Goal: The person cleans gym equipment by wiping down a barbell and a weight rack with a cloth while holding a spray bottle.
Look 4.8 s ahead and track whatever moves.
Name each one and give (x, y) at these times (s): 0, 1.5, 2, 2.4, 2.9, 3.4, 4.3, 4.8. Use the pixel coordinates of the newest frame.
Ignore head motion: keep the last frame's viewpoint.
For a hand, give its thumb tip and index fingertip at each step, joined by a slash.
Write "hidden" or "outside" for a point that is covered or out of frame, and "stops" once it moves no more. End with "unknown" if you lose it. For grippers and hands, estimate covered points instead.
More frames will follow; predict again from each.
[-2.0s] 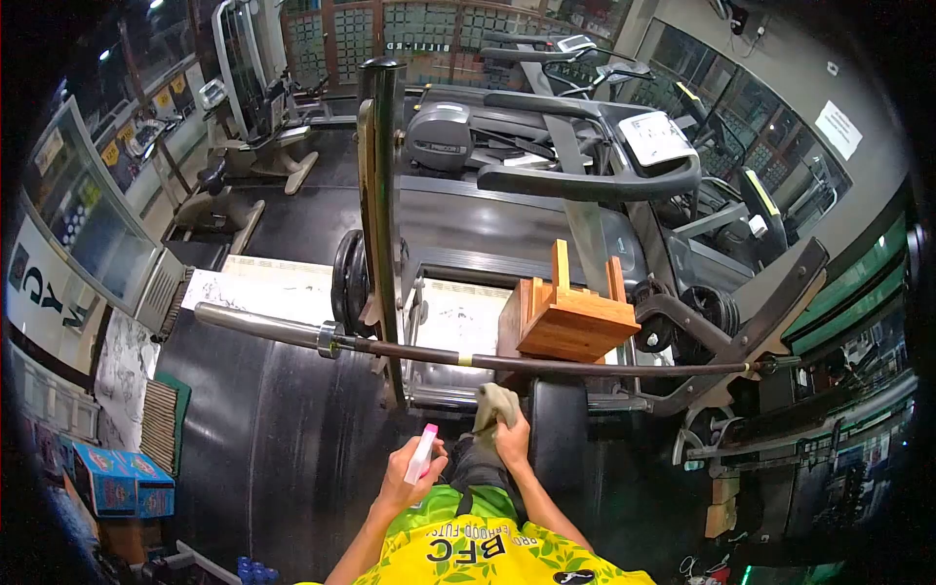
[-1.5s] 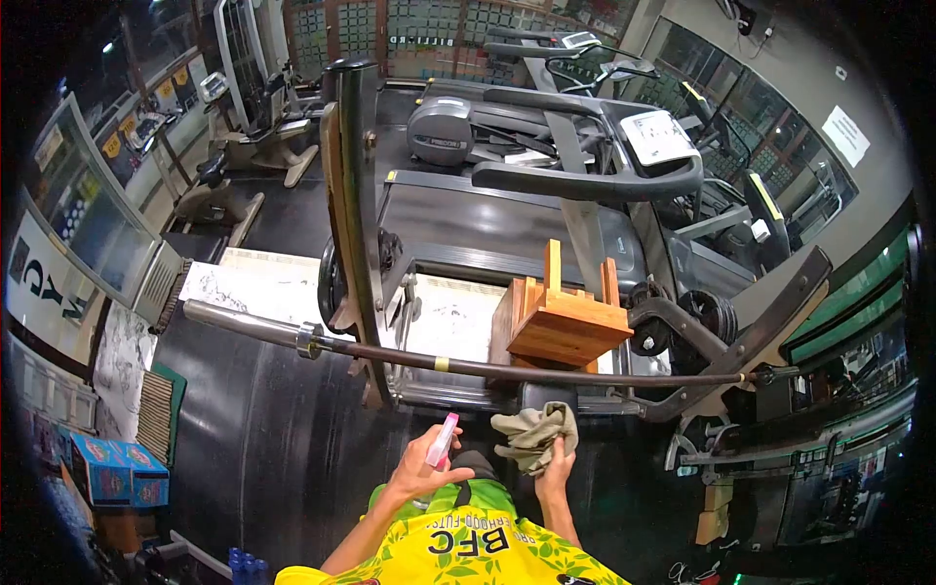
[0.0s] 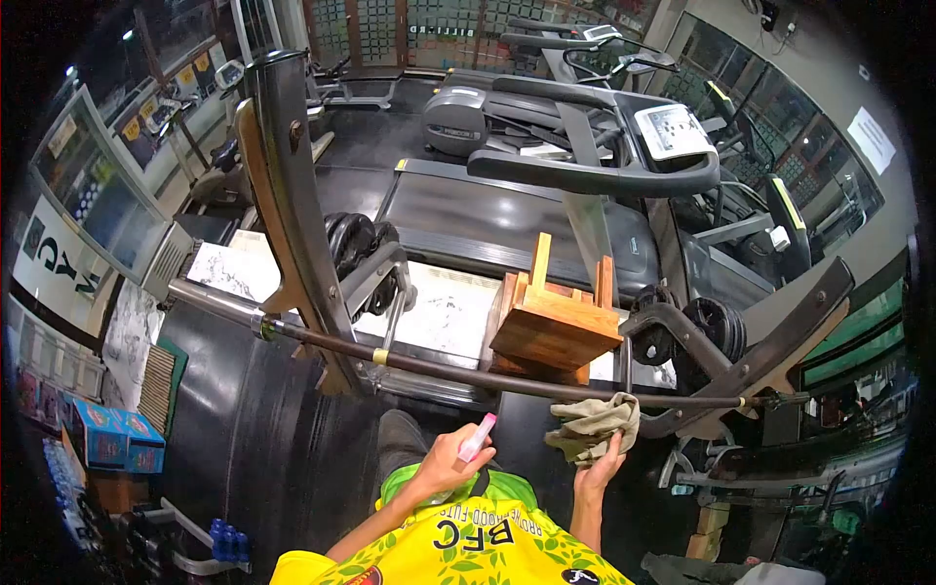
spray bottle with pink nozzle: (475, 440) (380, 444) (376, 445) (386, 444) (389, 445) (402, 438) stops
khaki cleaning cloth: (594, 427) (469, 416) (484, 400) (515, 406) (489, 373) (475, 381) (479, 395) (485, 398)
left hand: (494, 451)/(484, 443) (407, 447)/(401, 442) (400, 447)/(394, 442) (411, 449)/(404, 442) (414, 449)/(407, 441) (429, 447)/(422, 438) (423, 447)/(417, 437) (422, 441)/(416, 433)
right hand: (617, 432)/(621, 418) (478, 402)/(470, 398) (507, 406)/(501, 393) (544, 403)/(528, 389) (509, 372)/(523, 356) (483, 383)/(490, 363) (503, 404)/(488, 387) (511, 394)/(488, 389)

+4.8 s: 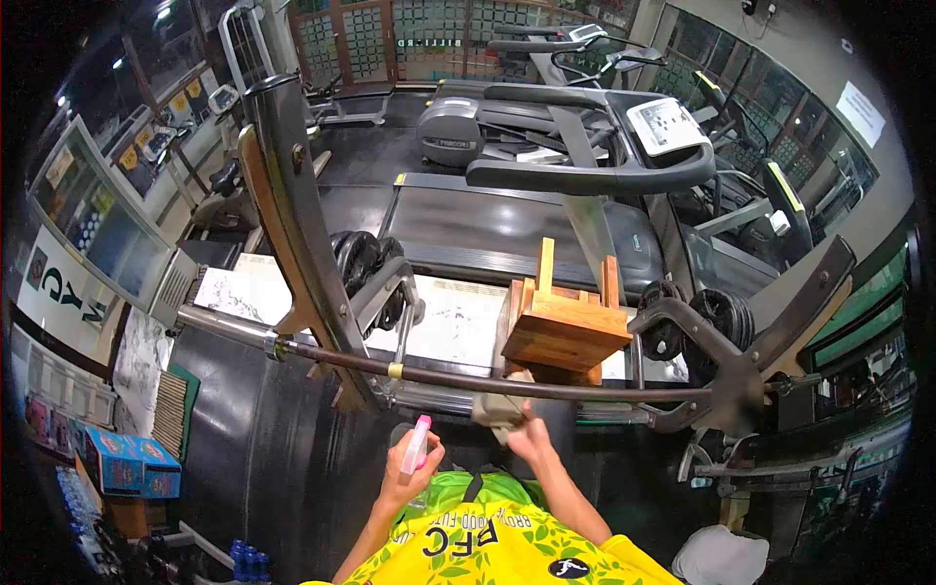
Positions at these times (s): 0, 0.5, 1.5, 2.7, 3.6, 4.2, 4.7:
spray bottle with pink nozzle: (415, 446) (427, 450) (447, 453) (399, 462) (450, 437) (465, 454) (490, 462)
khaki cleaning cloth: (500, 405) (533, 433) (509, 382) (538, 406) (518, 387) (540, 409) (533, 391)
left hand: (441, 451)/(435, 443) (453, 456)/(446, 449) (470, 460)/(464, 452) (427, 462)/(419, 456) (479, 432)/(471, 428) (492, 448)/(484, 445) (515, 458)/(509, 453)
right hand: (525, 399)/(502, 396) (561, 419)/(541, 414) (527, 392)/(520, 372) (554, 411)/(540, 395) (521, 377)/(528, 379) (544, 401)/(540, 373) (546, 391)/(541, 376)

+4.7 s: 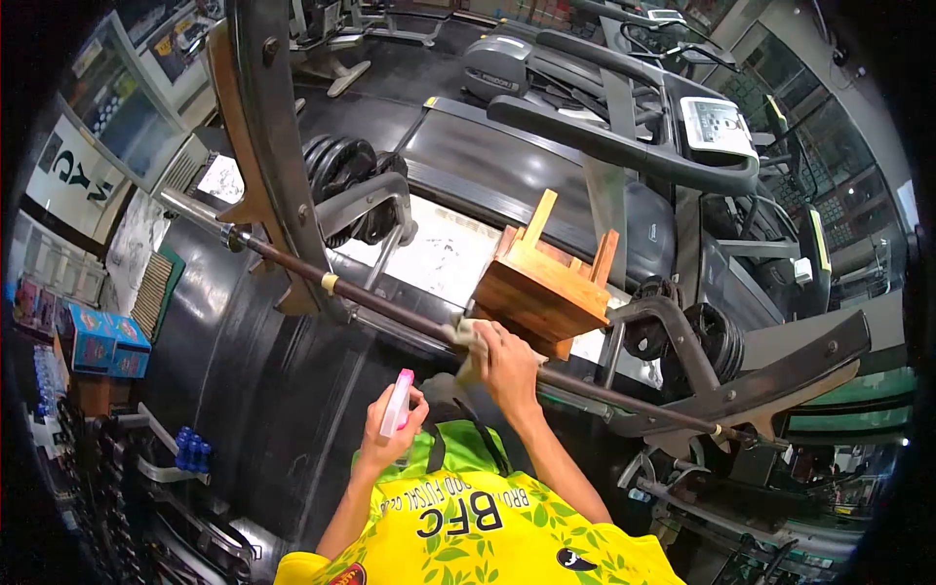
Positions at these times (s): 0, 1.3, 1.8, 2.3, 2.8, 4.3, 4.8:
spray bottle with pink nozzle: (395, 405) (410, 395) (376, 398) (371, 394) (356, 404) (374, 389) (385, 389)
khaki cleaning cloth: (469, 344) (555, 381) (415, 325) (470, 344) (362, 292) (545, 384) (520, 410)
left hand: (423, 410)/(417, 402) (437, 402)/(430, 392) (405, 399)/(399, 393) (399, 396)/(392, 390) (384, 403)/(379, 398) (402, 396)/(396, 387) (411, 398)/(405, 387)
right hand: (484, 348)/(484, 330) (575, 389)/(564, 366) (433, 333)/(421, 300) (494, 360)/(474, 327) (379, 304)/(363, 272) (530, 355)/(533, 359) (536, 418)/(536, 394)

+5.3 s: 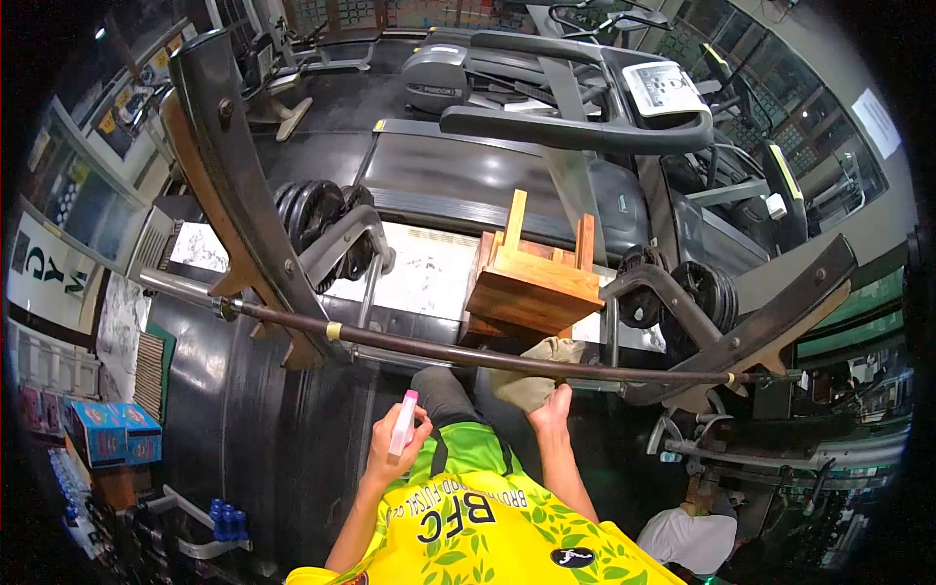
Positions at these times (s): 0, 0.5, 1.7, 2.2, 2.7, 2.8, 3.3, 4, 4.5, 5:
spray bottle with pink nozzle: (402, 424) (424, 403) (434, 422) (453, 421) (503, 415) (511, 413) (530, 409) (543, 428) (551, 438) (556, 440)
khaki cleaning cloth: (532, 379) (564, 402) (521, 351) (520, 351) (572, 353) (577, 379) (589, 368) (565, 373) (599, 409) (571, 364)
left hand: (427, 425)/(420, 416) (446, 411)/(443, 397) (457, 430)/(452, 416) (475, 430)/(469, 417) (522, 424)/(516, 412) (532, 422)/(526, 412) (553, 413)/(546, 405) (565, 424)/(558, 418) (575, 432)/(568, 424) (577, 434)/(572, 429)
right hand: (556, 367)/(544, 351) (575, 401)/(583, 387) (531, 361)/(529, 340) (529, 367)/(526, 346) (588, 358)/(588, 345) (576, 353)/(574, 354) (595, 388)/(591, 367) (587, 364)/(569, 362) (610, 410)/(596, 394) (586, 361)/(584, 352)

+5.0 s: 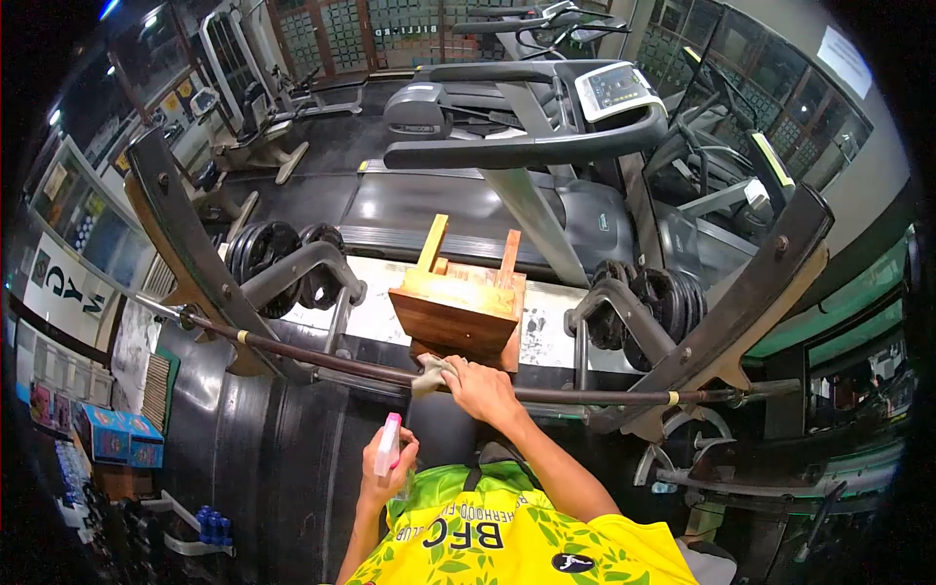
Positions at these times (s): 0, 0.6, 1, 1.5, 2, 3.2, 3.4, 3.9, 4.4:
spray bottle with pink nozzle: (388, 446) (385, 452) (389, 451) (407, 454) (403, 449) (426, 449) (427, 448) (435, 446) (453, 443)
khaki cleaning cloth: (431, 376) (455, 395) (499, 401) (447, 368) (485, 436) (497, 436) (506, 426) (509, 418) (532, 381)
left hand: (416, 445)/(409, 438) (412, 452)/(406, 445) (417, 450)/(410, 443) (434, 456)/(427, 447) (430, 452)/(424, 441) (449, 455)/(444, 444) (451, 453)/(446, 442) (460, 453)/(454, 442) (478, 447)/(474, 440)
right hand: (445, 373)/(453, 365) (468, 413)/(449, 399) (507, 401)/(510, 378) (452, 362)/(465, 366) (497, 431)/(489, 414) (509, 433)/(502, 420) (533, 406)/(511, 402) (528, 406)/(508, 400) (526, 392)/(532, 371)

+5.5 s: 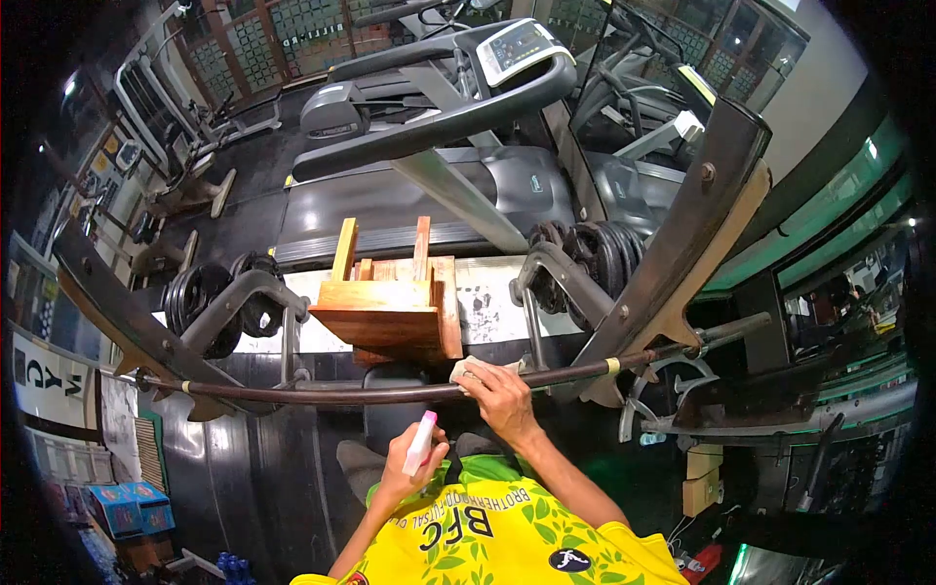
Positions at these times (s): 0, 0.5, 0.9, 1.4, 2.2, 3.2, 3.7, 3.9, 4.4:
spray bottle with pink nozzle: (420, 443) (452, 439) (473, 440) (464, 436) (449, 463) (545, 474) (550, 444) (543, 446) (490, 468)
khaki cleaning cloth: (475, 371) (571, 362) (562, 365) (520, 371) (572, 361) (582, 395) (580, 378) (596, 389) (572, 360)
left hand: (445, 447)/(438, 436) (475, 446)/(470, 435) (495, 450)/(492, 438) (488, 444)/(485, 434) (475, 464)/(467, 455) (567, 473)/(559, 463) (574, 442)/(566, 434) (566, 442)/(557, 436) (516, 465)/(508, 458)
right hand: (473, 389)/(462, 377) (568, 371)/(563, 366) (577, 372)/(569, 365) (528, 382)/(521, 374) (576, 364)/(572, 354) (601, 366)/(592, 357) (585, 379)/(578, 369) (616, 368)/(607, 354) (570, 367)/(567, 360)

